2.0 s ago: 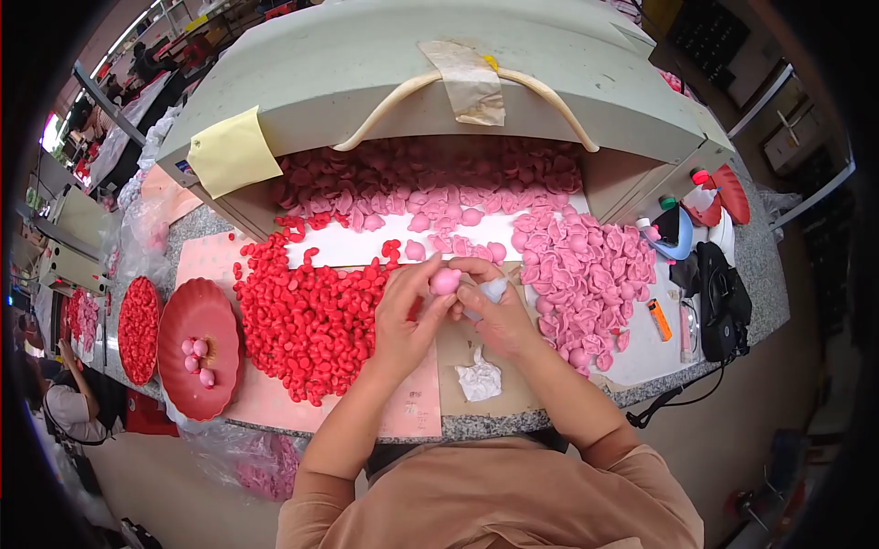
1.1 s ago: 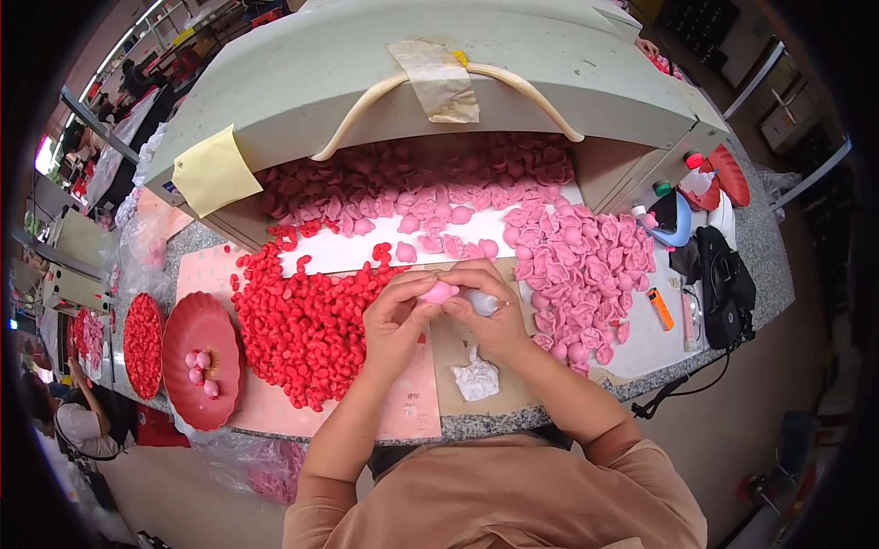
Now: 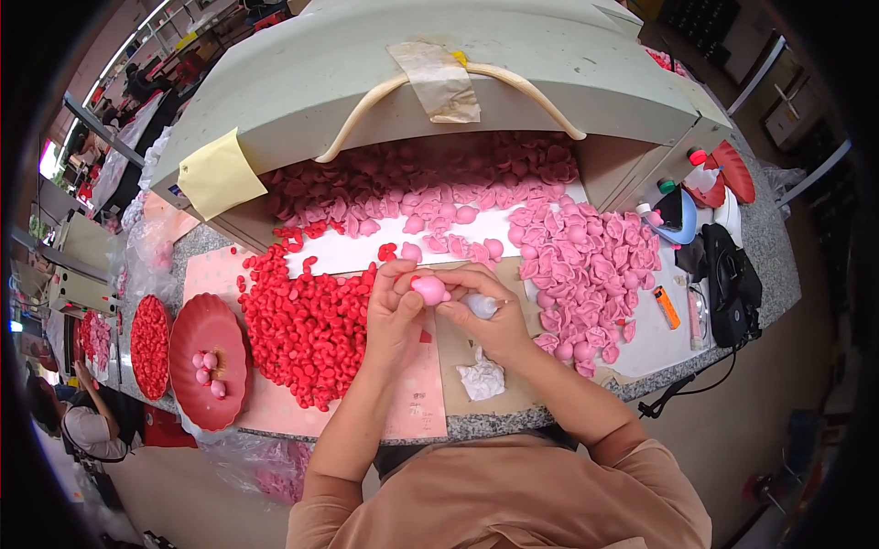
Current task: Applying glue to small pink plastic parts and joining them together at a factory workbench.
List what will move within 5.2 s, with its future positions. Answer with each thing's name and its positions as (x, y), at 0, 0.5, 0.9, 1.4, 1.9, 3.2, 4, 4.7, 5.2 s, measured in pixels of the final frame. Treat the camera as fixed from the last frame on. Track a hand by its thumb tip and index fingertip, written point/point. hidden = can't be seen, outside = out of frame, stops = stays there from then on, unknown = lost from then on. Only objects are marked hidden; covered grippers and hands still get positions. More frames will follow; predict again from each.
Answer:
pink flower bud with red base: (430, 290) (441, 278) (440, 278) (442, 282) (443, 285) (441, 292) (461, 288) (455, 280) (430, 293)
small translucent glue bottle: (482, 305) (493, 277) (490, 279) (492, 278) (488, 280) (486, 283) (506, 279) (501, 272) (475, 281)
left hand: (411, 295)/(421, 270) (426, 284)/(431, 260) (431, 290)/(430, 260) (433, 293)/(432, 260) (431, 292)/(435, 268) (430, 293)/(434, 283) (450, 285)/(456, 277) (451, 282)/(454, 273) (429, 293)/(432, 283)
right hand: (442, 311)/(439, 285) (458, 279)/(446, 260) (455, 283)/(445, 264) (457, 279)/(447, 270) (453, 284)/(448, 277) (453, 292)/(449, 286) (468, 283)/(466, 278) (468, 274)/(467, 271) (447, 288)/(444, 283)

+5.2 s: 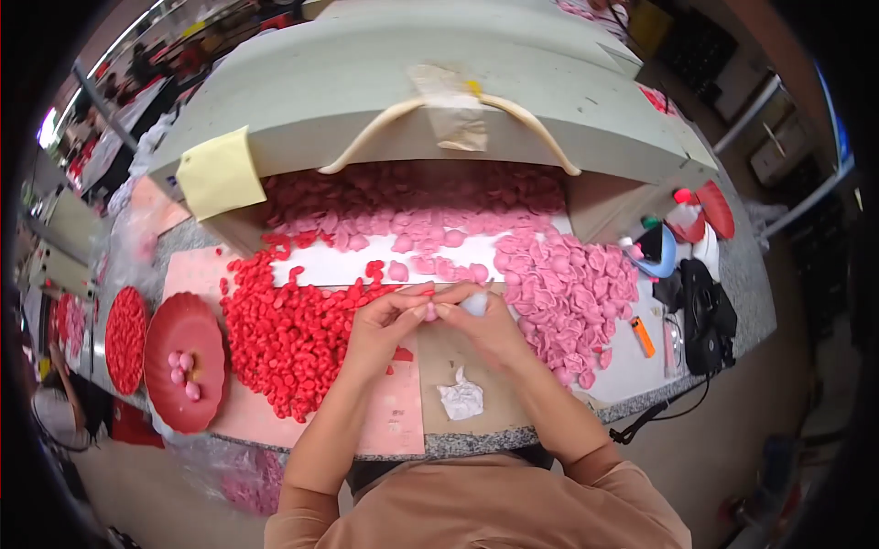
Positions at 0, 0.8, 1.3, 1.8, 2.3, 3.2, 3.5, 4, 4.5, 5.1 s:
pink flower bud with red base: (430, 310) (441, 308) (441, 309) (442, 309) (442, 298) (438, 302) (439, 299) (436, 294) (440, 292) (445, 293)
small translucent glue bottle: (474, 303) (485, 304) (485, 305) (485, 306) (492, 300) (483, 305) (485, 305) (483, 305) (484, 310) (489, 302)
right hand: (447, 307)/(444, 302) (452, 309)/(448, 304) (452, 309)/(449, 304) (453, 308)/(450, 301) (459, 298)/(450, 289) (458, 300)/(443, 282) (459, 300)/(448, 275) (456, 298)/(444, 285) (450, 309)/(448, 282) (458, 299)/(452, 277)

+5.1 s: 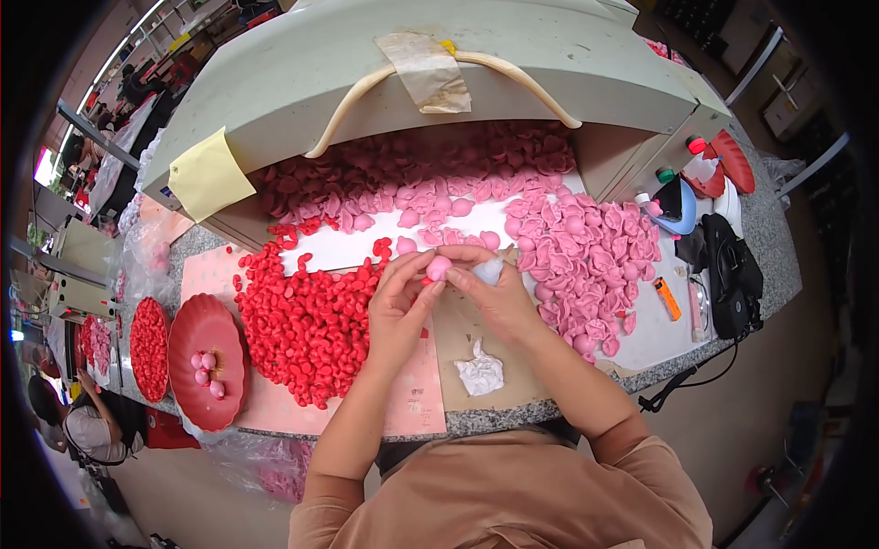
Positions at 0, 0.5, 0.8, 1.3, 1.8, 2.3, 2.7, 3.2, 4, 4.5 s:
pink flower bud with red base: (438, 268) (439, 266) (439, 268) (440, 273) (439, 276) (440, 275) (440, 277) (435, 279) (458, 271) (466, 274)
small translucent glue bottle: (486, 272) (483, 268) (481, 270) (480, 273) (480, 275) (481, 276) (481, 277) (477, 276) (503, 267) (512, 271)
right hand: (452, 273)/(444, 250) (451, 272)/(440, 251) (448, 276)/(438, 252) (448, 281)/(436, 256) (448, 284)/(435, 260) (448, 284)/(437, 259) (449, 288)/(438, 262) (446, 285)/(438, 263) (469, 276)/(459, 247) (476, 279)/(468, 251)

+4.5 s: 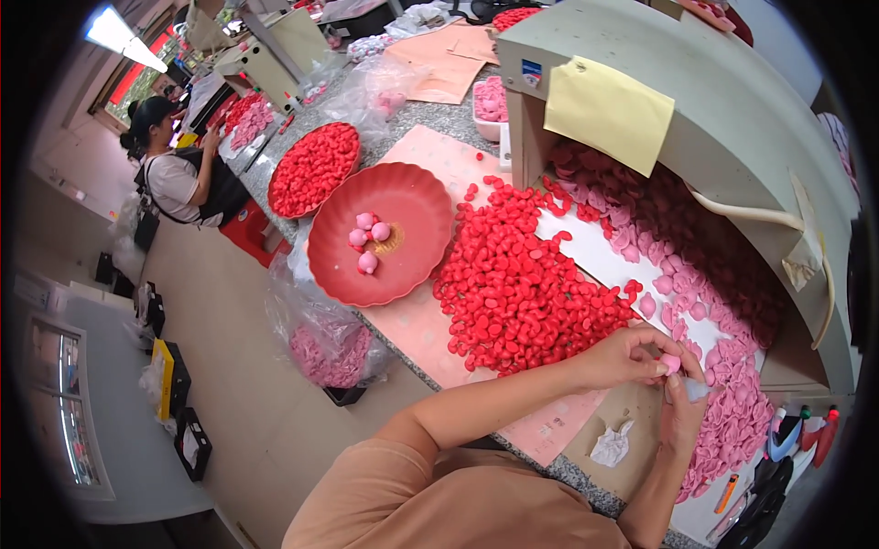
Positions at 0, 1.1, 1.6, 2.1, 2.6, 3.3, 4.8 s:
small translucent glue bottle: (695, 390) (679, 382) (679, 378) (679, 377) (679, 377) (678, 378) (685, 381)
left hand: (662, 370)/(674, 355) (650, 363)/(660, 346) (648, 358)/(659, 341) (650, 357)/(660, 340) (651, 358)/(661, 341) stops
right hand: (671, 374)/(678, 345) (656, 369)/(658, 346) (656, 368)/(662, 340) (659, 365)/(663, 338) stops

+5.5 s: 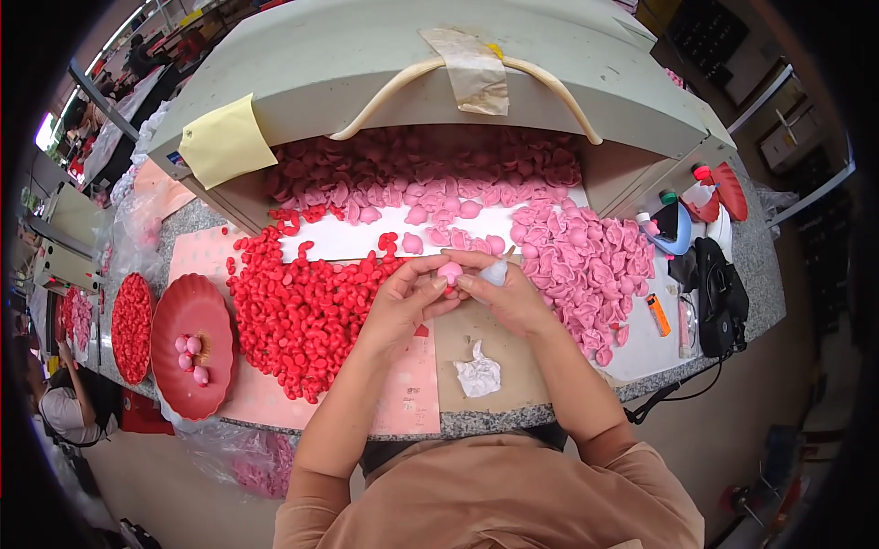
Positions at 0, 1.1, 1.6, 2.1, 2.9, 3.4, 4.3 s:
pink flower bud with red base: (450, 274) (450, 266) (301, 271) (213, 344) stops
small translucent glue bottle: (493, 274) (491, 272) (507, 283) (468, 328) (453, 310) (450, 295) (496, 275)
small red plastic piece: hidden hidden hidden hidden hidden (420, 284) (471, 260)
left hand: (440, 281)/(446, 261) (444, 284)/(444, 252) (313, 278)/(299, 256) (270, 265)/(255, 245) (342, 219)/(352, 202) (349, 240)/(356, 223) (458, 252)/(466, 266)
right hand: (461, 280)/(449, 258) (462, 268)/(448, 251) (495, 263)/(473, 251) (441, 351)/(433, 302) (435, 310)/(430, 293) (428, 296)/(424, 280) (467, 270)/(469, 254)

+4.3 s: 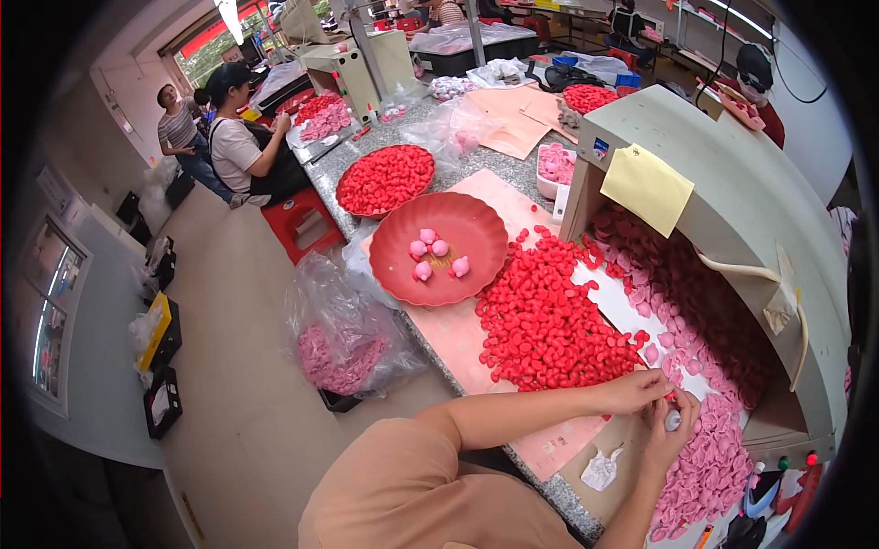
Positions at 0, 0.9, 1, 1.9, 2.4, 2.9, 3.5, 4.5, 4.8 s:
pink plastic petal: hidden (648, 368) (654, 373) (661, 383) (663, 384) (660, 387) (662, 395) (678, 398) (682, 399)
left hand: (671, 385)/(662, 398) (650, 371)/(659, 359) (652, 373)/(661, 363) (660, 384)/(666, 376) (658, 387)/(664, 379) (657, 389)/(666, 383) (659, 392)/(669, 393) (668, 393)/(675, 399) (669, 391)/(675, 398)
right hand: (663, 401)/(672, 392) (664, 393)/(665, 383) (664, 395)/(666, 384) (659, 397)/(657, 386) (660, 397)/(654, 391) (658, 399)/(653, 393) (656, 404)/(652, 394) (669, 401)/(665, 394) (673, 399)/(664, 393)

